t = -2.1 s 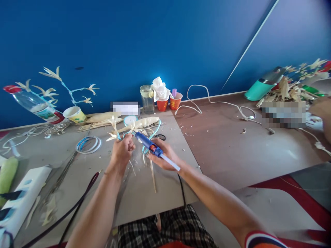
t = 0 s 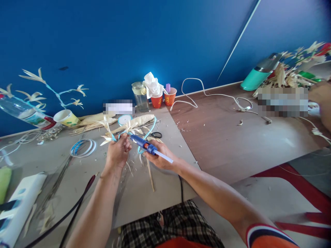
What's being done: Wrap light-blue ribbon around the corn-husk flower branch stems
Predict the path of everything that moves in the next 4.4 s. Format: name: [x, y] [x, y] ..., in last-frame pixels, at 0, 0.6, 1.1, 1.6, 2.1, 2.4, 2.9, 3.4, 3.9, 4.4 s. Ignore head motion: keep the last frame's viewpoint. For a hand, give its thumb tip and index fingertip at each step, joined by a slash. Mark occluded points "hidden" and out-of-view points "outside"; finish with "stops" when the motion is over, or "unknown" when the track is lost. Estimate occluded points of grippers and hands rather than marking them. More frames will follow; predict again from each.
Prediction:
blue hot glue gun: [144, 144] [144, 143] [144, 142] [145, 142] [146, 142] [146, 144] [163, 126] [166, 128] [164, 132] [164, 132]
right hand: [145, 152]/[149, 151] [145, 152]/[151, 151] [146, 151]/[152, 151] [146, 151]/[153, 151] [147, 151]/[152, 150] [148, 154]/[151, 150] [164, 137]/[164, 127] [155, 134]/[152, 130] [131, 134]/[134, 135] [134, 134]/[134, 140]

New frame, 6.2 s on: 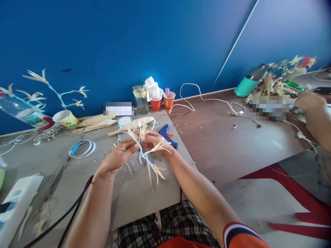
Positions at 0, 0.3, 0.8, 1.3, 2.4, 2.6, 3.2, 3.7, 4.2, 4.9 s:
corn-husk flower branch: [143, 152] [143, 148] [141, 143] [142, 145] [145, 143] [147, 140] [147, 140] [144, 142] [138, 143] [135, 141]
light-blue ribbon: hidden [153, 125] [145, 145] [144, 148] [146, 149] [148, 148] [149, 147] [149, 147] [148, 151] [145, 148]
left hand: [140, 146]/[146, 147] [140, 142]/[142, 145] [136, 141]/[135, 144] unknown

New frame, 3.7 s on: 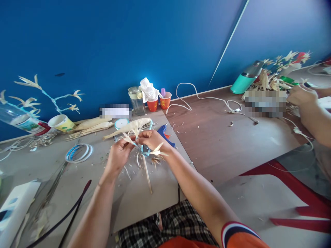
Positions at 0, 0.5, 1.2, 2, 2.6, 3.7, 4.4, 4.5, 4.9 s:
corn-husk flower branch: [140, 145] [134, 145] [131, 144] [128, 144] [128, 144] [130, 147] [132, 148] stops
light-blue ribbon: [145, 149] [144, 153] [141, 150] [150, 128] stops
left hand: [137, 142]/[137, 138] [135, 141]/[137, 137] [132, 141]/[129, 139] [129, 140]/[125, 140] [130, 142]/[126, 142] [131, 140]/[128, 142] [135, 138]/[130, 141] stops
right hand: [134, 141]/[138, 143] [130, 145]/[137, 148] [136, 139]/[140, 147] [137, 138]/[130, 138] [133, 140]/[136, 147] [128, 151]/[135, 153] [131, 147]/[132, 149] stops

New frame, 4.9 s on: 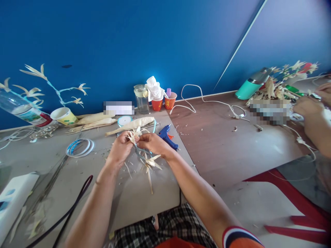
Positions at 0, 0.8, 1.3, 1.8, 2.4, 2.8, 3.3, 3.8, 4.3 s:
corn-husk flower branch: [139, 146] [146, 139] [144, 139] [142, 140] [140, 141] [137, 141] [127, 139] [129, 141] [138, 158]
light-blue ribbon: [154, 127] [145, 137] [143, 146] [151, 154] [150, 152] [152, 153] [132, 139] [138, 138] [142, 145]
left hand: [140, 136]/[135, 139] [138, 137]/[141, 137] [141, 139]/[139, 136] [139, 140]/[141, 139] [136, 138]/[138, 137] [133, 137]/[136, 137] [126, 136]/[128, 136] [128, 141]/[130, 142] [140, 156]/[136, 161]
right hand: [136, 145]/[138, 146] [145, 133]/[148, 133] [141, 140]/[145, 139] [146, 143]/[145, 143] [137, 142]/[143, 144] [142, 145]/[141, 146] [139, 149]/[139, 143] [142, 144]/[144, 145] [144, 136]/[146, 140]

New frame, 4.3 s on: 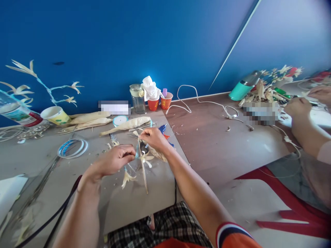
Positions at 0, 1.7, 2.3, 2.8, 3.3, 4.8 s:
corn-husk flower branch: [133, 158] [132, 146] [125, 145] [130, 150] [95, 152] [96, 165]
light-blue ribbon: [138, 145] [132, 139] [129, 138] [136, 141] [124, 136] [135, 112]
left hand: [136, 156]/[132, 161] [131, 144]/[133, 145] [128, 140]/[125, 147] unknown
right hand: [139, 136]/[141, 140] [132, 140]/[135, 140] [132, 142]/[133, 134] [140, 137]/[142, 142] [143, 137]/[140, 130] [147, 87]/[147, 84]

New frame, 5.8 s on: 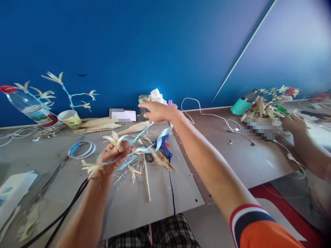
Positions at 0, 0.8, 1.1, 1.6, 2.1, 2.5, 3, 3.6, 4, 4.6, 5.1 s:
corn-husk flower branch: [114, 156] [132, 155] [132, 154] [130, 151] [132, 151] [134, 150] [135, 149] [134, 146] [134, 146] stops
light-blue ribbon: [153, 132] [159, 131] [160, 131] [159, 131] [161, 132] stops
light-blue ribbon spool: [122, 163] [107, 158] stops
left hand: [119, 150]/[119, 153] [135, 150]/[134, 155] [135, 148]/[134, 153] [134, 144]/[134, 148] [136, 145]/[135, 148] [139, 143]/[137, 140] [140, 145]/[138, 141] [138, 141]/[134, 140] [138, 141]/[136, 140] stops
right hand: [141, 109]/[138, 104] [140, 145]/[139, 146] [141, 141]/[140, 145] [139, 142]/[136, 142] [138, 142]/[138, 144] [142, 143]/[142, 146] [141, 142]/[142, 148] [138, 143]/[137, 147] [140, 144]/[142, 148] stops

